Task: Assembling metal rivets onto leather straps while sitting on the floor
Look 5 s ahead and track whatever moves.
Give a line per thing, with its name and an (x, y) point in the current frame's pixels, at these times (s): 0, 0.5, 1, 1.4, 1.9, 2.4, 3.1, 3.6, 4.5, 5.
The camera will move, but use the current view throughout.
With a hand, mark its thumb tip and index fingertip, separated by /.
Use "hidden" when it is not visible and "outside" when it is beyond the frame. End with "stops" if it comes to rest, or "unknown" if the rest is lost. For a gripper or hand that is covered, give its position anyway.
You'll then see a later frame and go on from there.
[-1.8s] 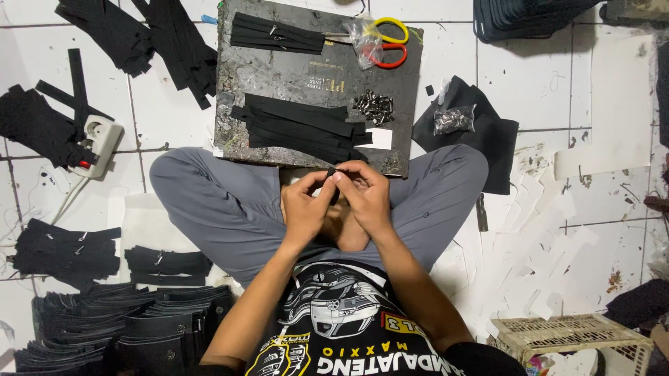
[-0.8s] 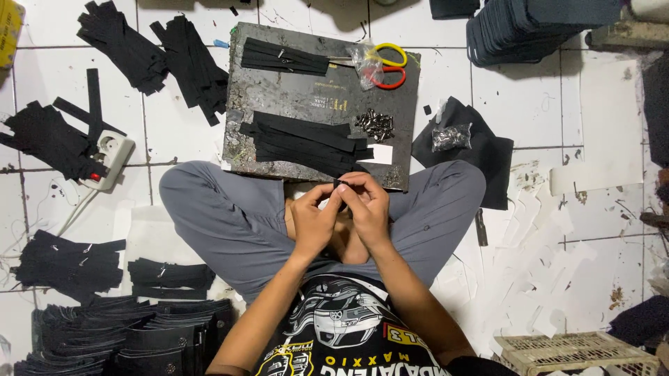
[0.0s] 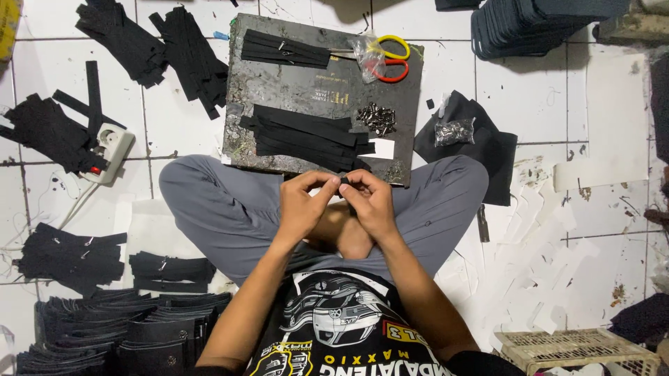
black zipper strip: (343, 184) (330, 181) (325, 181) (323, 180) (316, 173) (297, 67) (285, 57) stops
black zipper strip: hidden hidden hidden hidden hidden hidden hidden (321, 118) (330, 181) (312, 179)
left hand: (336, 181)/(338, 181) (317, 173)/(318, 171) (303, 168)/(303, 167) (292, 168)/(295, 167) (277, 163)/(279, 161) (257, 60)/(253, 62) (275, 125)/(282, 119) (297, 171)/(303, 166) (327, 178)/(318, 161) (281, 177)/(261, 165)
right hand: (342, 189)/(342, 188) (342, 196)/(340, 174) (337, 195)/(333, 192) (342, 194)/(335, 180) (334, 187)/(330, 174) (337, 70)/(342, 46) (339, 142)/(337, 132) (343, 134)/(342, 133) (342, 187)/(340, 171) (352, 193)/(359, 162)

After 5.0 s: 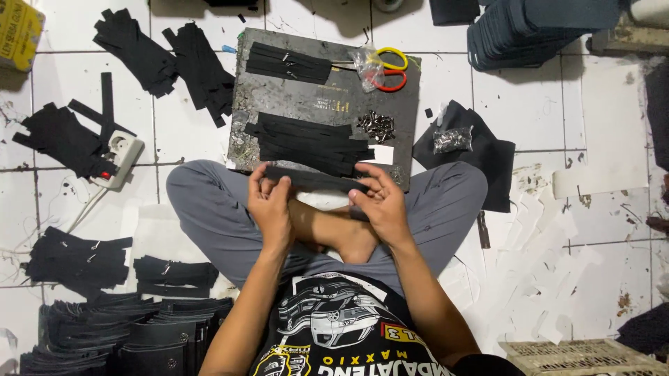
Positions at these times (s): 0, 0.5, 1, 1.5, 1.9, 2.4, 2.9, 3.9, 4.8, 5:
black zipper strip: (314, 182) (362, 181) (346, 192) (343, 198) (350, 188) (358, 184) (339, 180) (329, 179) (340, 180) (332, 186)
small metal zipper slider: hidden hidden hidden hidden hidden hidden hidden (365, 157) (351, 178) (349, 180)
left hand: (284, 180)/(266, 169) (336, 210)/(338, 189) (342, 191)/(343, 189) (339, 193)/(342, 196) (342, 184)/(344, 182) (358, 183)/(359, 179) (336, 175)/(336, 173) (329, 175)/(330, 173) (344, 180)/(343, 181) (344, 183)/(341, 186)
right hand: (353, 194)/(359, 165) (368, 183)/(380, 151) (348, 193)/(348, 177) (346, 194)/(345, 189) (360, 184)/(356, 181) (362, 181)/(360, 177) (374, 140)/(376, 129) (388, 160)/(381, 156) (357, 181)/(355, 173) (354, 185)/(351, 179)

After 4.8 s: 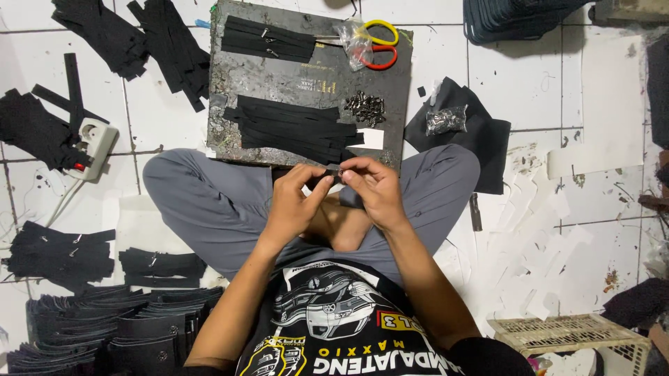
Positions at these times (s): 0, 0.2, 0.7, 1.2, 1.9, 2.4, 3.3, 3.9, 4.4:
right hand: (345, 176)/(342, 166) (342, 180)/(339, 173) (340, 183)/(337, 177) (341, 181)/(337, 175) (343, 178)/(340, 172) (340, 179)/(334, 174) (338, 176)/(336, 167) (334, 180)/(334, 175) (334, 179)/(333, 177)

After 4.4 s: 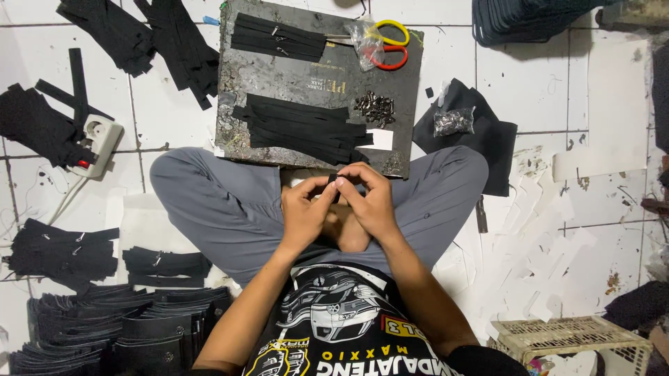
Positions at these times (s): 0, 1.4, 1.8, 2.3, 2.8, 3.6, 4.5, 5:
black zipper strip: (334, 183) (333, 184) (326, 188) (321, 181) (314, 180) (304, 171) (281, 46) (281, 46)
left hand: (333, 188)/(334, 183) (326, 182)/(329, 174) (305, 167)/(309, 167) (307, 174)/(307, 173) (299, 171)/(299, 174) (276, 165)/(277, 167) (264, 86)/(255, 62) (241, 161)/(242, 150)
right hand: (338, 181)/(337, 178) (337, 186)/(336, 186) (331, 193)/(328, 189) (337, 193)/(330, 172) (328, 194)/(321, 188) (340, 182)/(330, 168) (324, 89)/(324, 64) (334, 129)/(333, 120)

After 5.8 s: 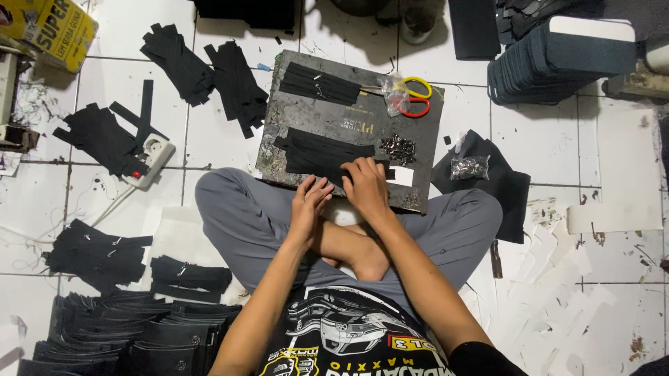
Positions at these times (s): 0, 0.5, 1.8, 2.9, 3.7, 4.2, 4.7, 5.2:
black zipper strip: hidden (327, 171) (346, 217) (360, 214) (360, 228) (366, 207) (356, 208) (345, 204)
left hand: (321, 192)/(312, 178) (317, 196)/(316, 184) (344, 194)/(356, 201) (352, 209)/(357, 197) (353, 216)/(357, 221) (369, 217)/(369, 212) (357, 210)/(358, 208) (349, 205)/(348, 203)
right hand: (344, 178)/(344, 169) (349, 174)/(346, 172) (363, 201)/(363, 189) (362, 220)/(362, 220) (365, 218)/(365, 215) (371, 214)/(371, 208) (404, 172)/(401, 166) (393, 169)/(395, 161)

